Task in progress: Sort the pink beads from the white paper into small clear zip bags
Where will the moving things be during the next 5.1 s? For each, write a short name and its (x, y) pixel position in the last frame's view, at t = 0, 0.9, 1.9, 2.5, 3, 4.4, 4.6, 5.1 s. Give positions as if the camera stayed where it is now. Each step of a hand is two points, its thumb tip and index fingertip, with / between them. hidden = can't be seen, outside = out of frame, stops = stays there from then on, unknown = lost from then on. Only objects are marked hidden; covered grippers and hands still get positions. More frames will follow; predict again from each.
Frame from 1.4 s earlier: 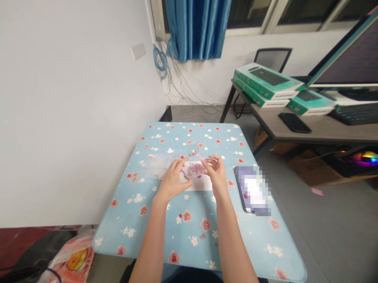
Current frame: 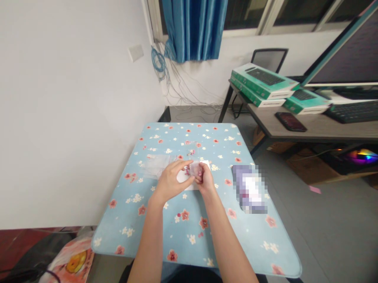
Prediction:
small clear zip bag: (194, 169) (191, 169) (176, 168) (155, 163) stops
handful of pink beads: (199, 173) (196, 175) hidden hidden hidden hidden hidden (194, 159)
left hand: (192, 177)/(194, 162) (184, 166)/(189, 165) (166, 164)/(168, 160) (149, 166)/(150, 163) (152, 167)/(153, 163) (154, 166)/(154, 161) stops
right hand: (199, 162)/(201, 170) (196, 161)/(197, 170) (187, 161)/(188, 171) (191, 150)/(193, 161) (213, 148)/(210, 160) (197, 151)/(196, 162) (197, 150)/(195, 161) (199, 151)/(192, 158)

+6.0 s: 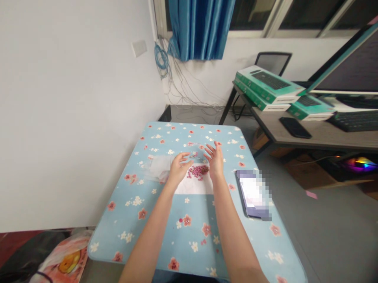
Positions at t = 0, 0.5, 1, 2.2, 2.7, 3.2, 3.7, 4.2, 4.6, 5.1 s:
small clear zip bag: (196, 152) (198, 152) (196, 151) (198, 170) (198, 175) (198, 176) (195, 176) (196, 177) (196, 180) (196, 182)
left hand: (191, 161)/(190, 154) (194, 156)/(192, 152) (192, 156)/(191, 150) (192, 165)/(192, 166) (195, 173)/(196, 173) (197, 175)/(198, 175) (193, 172)/(194, 177) (192, 173)/(193, 170) (206, 196)/(203, 169) (209, 203)/(204, 173)
right hand: (216, 146)/(214, 142) (200, 152)/(202, 147) (199, 152)/(200, 145) (203, 166)/(202, 167) (202, 166)/(199, 171) (198, 169)/(196, 175) (196, 170)/(195, 177) (200, 171)/(200, 179) (201, 177)/(201, 184) (202, 183)/(203, 188)

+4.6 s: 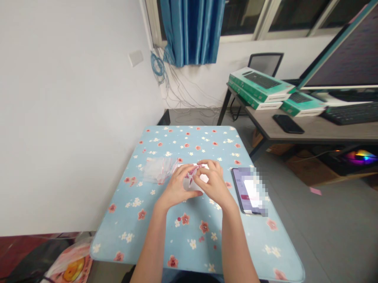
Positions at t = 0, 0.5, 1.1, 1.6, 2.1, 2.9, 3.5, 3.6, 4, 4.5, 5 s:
small clear zip bag: (190, 178) (190, 179) (190, 179) (194, 175) (191, 172) (190, 173) (196, 173) (191, 173) (152, 179) (155, 171) (160, 168)
left hand: (201, 193)/(197, 167) (204, 200)/(198, 171) (193, 187)/(191, 175) (189, 188)/(191, 170) (182, 183)/(186, 163) (183, 181)/(188, 163) (189, 177)/(190, 174) (178, 180)/(179, 178) (140, 193)/(141, 191) (146, 181)/(146, 179) (151, 166)/(150, 163)
right hand: (196, 175)/(196, 181) (196, 181)/(197, 186) (199, 177)/(200, 183) (206, 171)/(210, 178) (201, 171)/(201, 169) (195, 172)/(194, 168) (207, 166)/(207, 171) (213, 165)/(213, 176) (208, 165)/(210, 179) (170, 244)/(179, 237) (179, 224)/(185, 226)

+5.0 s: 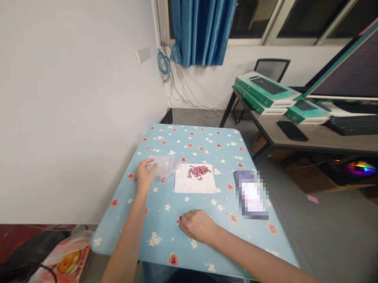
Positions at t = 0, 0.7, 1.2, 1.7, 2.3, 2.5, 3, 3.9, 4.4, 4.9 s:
left hand: (155, 163)/(153, 160) (169, 170)/(168, 161) (162, 166)/(162, 160) (159, 164)/(160, 160) stops
right hand: (180, 222)/(185, 225) (203, 159)/(204, 172) (184, 165)/(188, 171) (185, 167)/(188, 171) (186, 166)/(189, 171) (208, 156)/(203, 163) (218, 162)/(211, 167) (208, 166)/(204, 177) (209, 166)/(204, 176) (215, 163)/(209, 173)

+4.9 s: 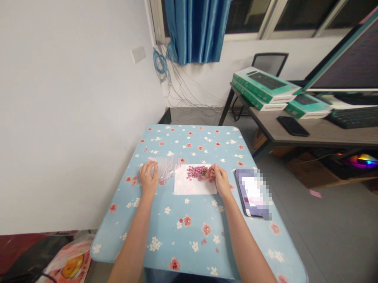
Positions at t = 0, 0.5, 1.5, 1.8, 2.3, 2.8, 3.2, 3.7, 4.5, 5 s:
left hand: (156, 166)/(158, 164) (154, 168)/(155, 168) (166, 179)/(166, 180) stops
right hand: (215, 163)/(208, 173) (225, 162)/(216, 171) stops

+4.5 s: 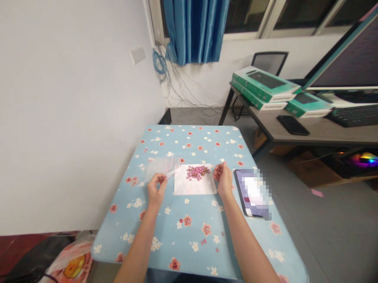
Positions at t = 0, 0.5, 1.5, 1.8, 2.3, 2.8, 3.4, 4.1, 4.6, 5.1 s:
left hand: (166, 179)/(166, 179) (167, 179)/(166, 179) (166, 179)/(166, 179) (166, 179)/(166, 179) (158, 176)/(157, 176) (164, 177)/(167, 156) (165, 176)/(170, 160) (190, 175)/(182, 160) (190, 176)/(183, 163) (192, 178)/(184, 165)
right hand: (225, 161)/(216, 169) (225, 161)/(216, 170) (224, 161)/(216, 170) (224, 161)/(215, 170) (220, 162)/(211, 171) (173, 170)/(171, 171) (167, 173)/(165, 171) (202, 171)/(203, 173) (203, 180)/(201, 179) (200, 176)/(200, 177)

